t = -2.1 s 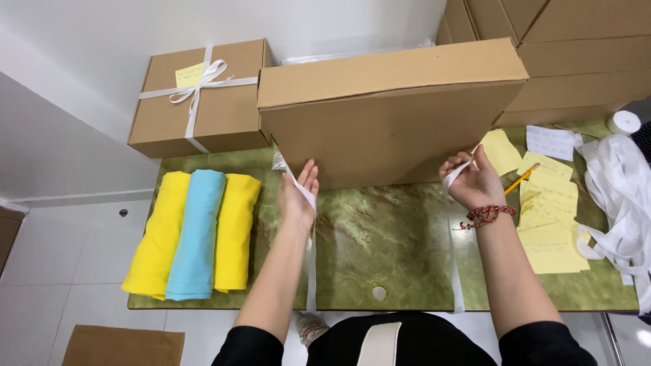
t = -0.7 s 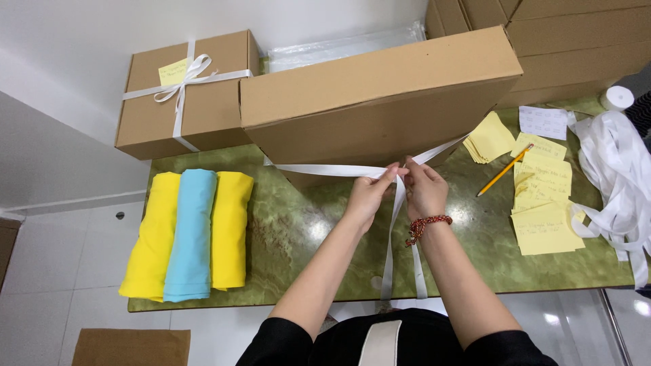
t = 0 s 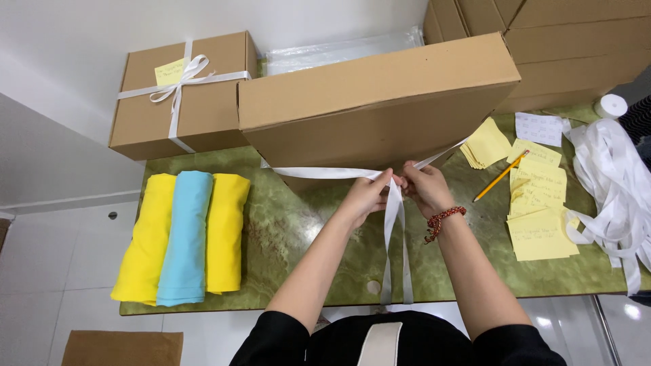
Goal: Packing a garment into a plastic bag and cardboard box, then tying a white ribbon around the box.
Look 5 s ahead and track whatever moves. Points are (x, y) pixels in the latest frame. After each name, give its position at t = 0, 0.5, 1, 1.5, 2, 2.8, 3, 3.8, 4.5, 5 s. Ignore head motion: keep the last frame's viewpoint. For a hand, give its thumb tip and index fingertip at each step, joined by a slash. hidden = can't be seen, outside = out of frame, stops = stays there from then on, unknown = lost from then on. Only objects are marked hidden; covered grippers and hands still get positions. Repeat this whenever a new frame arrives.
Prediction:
white ribbon: (396, 180) (370, 178) (382, 171) (370, 176) (376, 182) (379, 176) (381, 178) (375, 189) (370, 184) (367, 180)
left hand: (399, 165)/(398, 183) (368, 162)/(375, 174) (392, 159)/(397, 170) (382, 169)/(383, 186) (380, 176)/(386, 183) (388, 163)/(393, 174) (386, 163)/(387, 177) (382, 186)/(390, 178) (364, 199)/(369, 182) (361, 186)/(359, 178)
right hand: (402, 173)/(402, 168) (404, 166)/(403, 169) (388, 159)/(395, 163) (376, 166)/(384, 169) (386, 174)/(394, 174) (382, 173)/(387, 173) (386, 172)/(390, 176) (340, 182)/(347, 183) (346, 182)/(348, 180) (372, 179)/(377, 176)

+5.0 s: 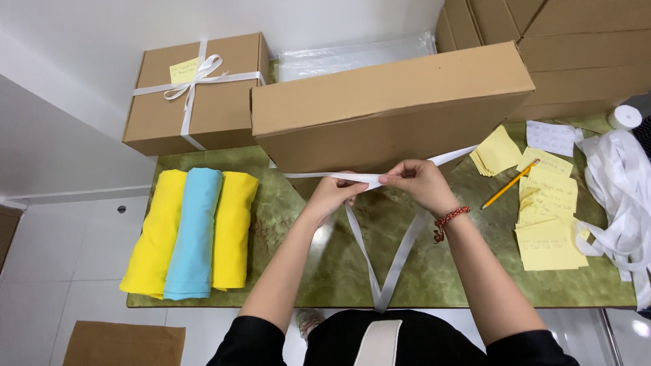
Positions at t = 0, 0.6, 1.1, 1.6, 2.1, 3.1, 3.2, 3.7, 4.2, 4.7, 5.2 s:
white ribbon: (374, 182) (371, 186) (379, 189) (381, 188) (373, 185) (369, 186) (367, 186) (374, 190) (382, 181) (383, 175) (389, 176)
left hand: (369, 188)/(367, 180) (353, 198)/(353, 189) (344, 45)/(354, 57) unknown
right hand: (380, 182)/(385, 179) (383, 181)/(390, 187) (389, 182)/(400, 198) (393, 185)/(401, 201) (392, 182)/(398, 197) (386, 182)/(387, 191) (386, 181)/(387, 190) (384, 185)/(386, 194) (385, 184)/(387, 191) (387, 186)/(386, 188) (395, 184)/(396, 185)

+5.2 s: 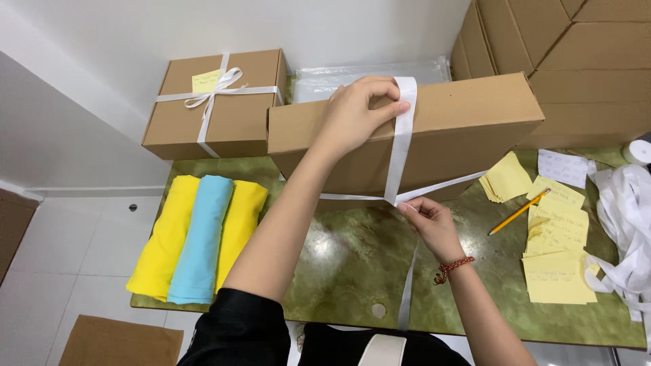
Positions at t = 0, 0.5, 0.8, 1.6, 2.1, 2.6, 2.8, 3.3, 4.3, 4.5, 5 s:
brown cardboard box: (400, 139) (400, 139) (400, 139) (401, 137) (387, 129) (378, 119) (355, 126) (322, 167) (323, 163) (318, 182) (314, 202)
white ribbon: (393, 199) (398, 192) (394, 186) (392, 182) (383, 162) (371, 152) (353, 154) (307, 204) (306, 220) (308, 243) (309, 219)
left hand: (406, 106)/(399, 108) (389, 97)/(384, 98) (391, 99)/(384, 99) (420, 159)/(402, 91) (391, 104)/(383, 62) (343, 69)/(347, 40) (296, 63)/(306, 30) (183, 144)/(210, 45) (221, 165)/(242, 78) (244, 202)/(254, 109) (315, 240)/(309, 157)
right hand: (399, 206)/(400, 207) (398, 203)/(398, 206) (388, 197)/(386, 200) (385, 191)/(383, 193) (376, 208)/(375, 212) (377, 221)/(377, 217) (378, 214)/(382, 201) (371, 195)/(368, 185) (410, 142)/(383, 148) (421, 115)/(386, 128) (414, 78)/(372, 85)

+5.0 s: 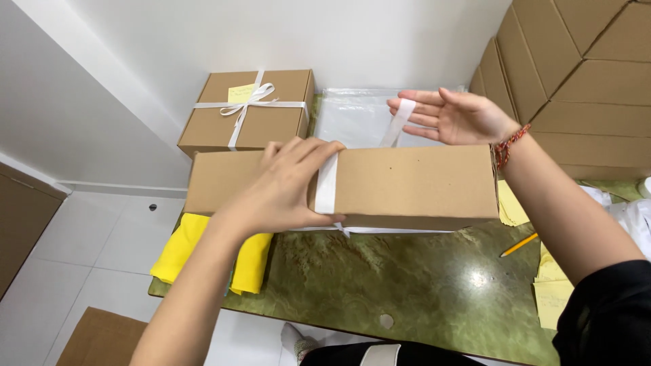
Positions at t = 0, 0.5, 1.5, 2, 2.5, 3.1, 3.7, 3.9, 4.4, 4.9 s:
brown cardboard box: (344, 190) (395, 210) (408, 227) (392, 242) (381, 251) (383, 230) (405, 205) stops
white ribbon: (336, 208) (388, 175) (408, 216) (405, 213) (405, 210) (401, 213) (402, 210) (402, 210) (393, 200) (398, 187)
left hand: (342, 225)/(343, 151) (382, 249)/(396, 196) (412, 300)/(417, 279) (405, 294)/(412, 268) (406, 293)/(412, 263) (403, 270)/(403, 251) (410, 221)/(408, 220) (413, 222)/(409, 220) (405, 227)/(404, 220) (403, 227)/(407, 228)
right hand: (438, 93)/(399, 98) (419, 115)/(386, 115) (447, 291)/(429, 301) (424, 362)/(410, 364) (430, 338)/(424, 328) (392, 213)/(399, 212) (390, 188)/(384, 194) (378, 180)/(376, 189) (362, 134)/(363, 142) (372, 69)/(359, 58)

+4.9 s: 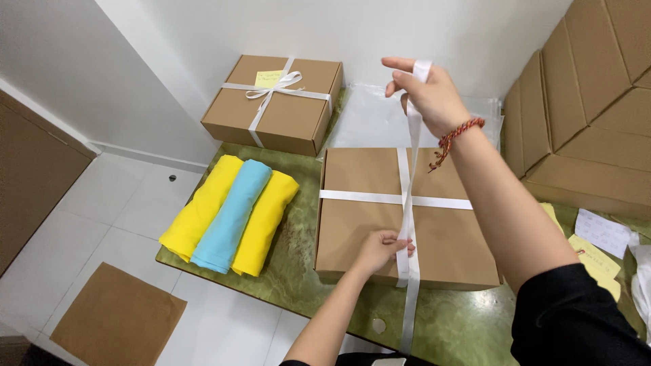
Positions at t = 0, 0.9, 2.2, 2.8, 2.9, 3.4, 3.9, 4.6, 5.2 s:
white ribbon: (407, 200) (401, 200) (400, 196) (409, 209) (409, 210) (406, 195) (403, 222) (400, 213) (399, 206)
left hand: (407, 240)/(411, 242) (391, 168)/(381, 159) (337, 208)/(324, 189) (414, 219)/(413, 214) (414, 222)/(413, 217) (383, 190)/(388, 184) (329, 192)/(333, 188) (370, 215)/(371, 207) (376, 225)/(381, 205)
right hand: (396, 76)/(385, 62) (393, 205)/(390, 206) (388, 156)/(384, 157) (466, 112)/(454, 115) (494, 105)/(482, 108) (503, 161)/(494, 162) (423, 217)/(422, 221) (389, 224)/(385, 230) (388, 223)/(384, 230)

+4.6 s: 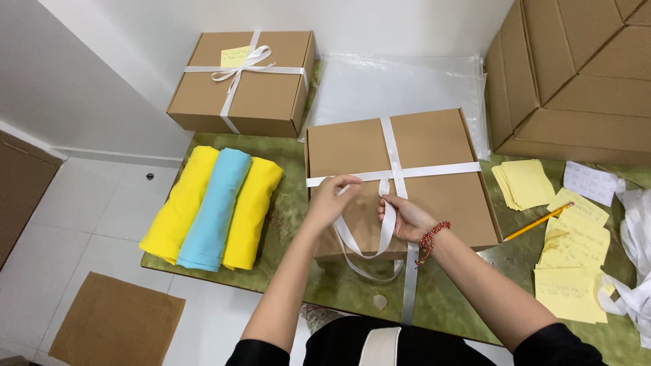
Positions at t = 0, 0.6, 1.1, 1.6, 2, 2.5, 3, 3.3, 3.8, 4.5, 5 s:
white ribbon: (392, 183) (390, 176) (389, 177) (390, 171) (380, 168) (378, 167) (374, 166) (380, 166) (392, 176) (395, 177) (397, 180)
left hand: (361, 188)/(362, 179) (369, 197)/(372, 177) (378, 163)/(376, 154) (379, 131)/(378, 128) (378, 129)/(362, 115) (374, 118)/(375, 116) (378, 145)/(369, 142) (377, 136)/(380, 142) (383, 128)/(381, 120) (397, 184)/(396, 204) (412, 181)/(410, 186)
right hand: (382, 195)/(378, 202) (381, 194)/(377, 202) (378, 177)/(376, 192) (383, 159)/(393, 160) (382, 101)/(376, 103) (371, 137)/(372, 144) (366, 63)/(365, 75) (374, 38)/(373, 47) (416, 189)/(421, 206) (409, 256)/(402, 258) (406, 257)/(394, 253)

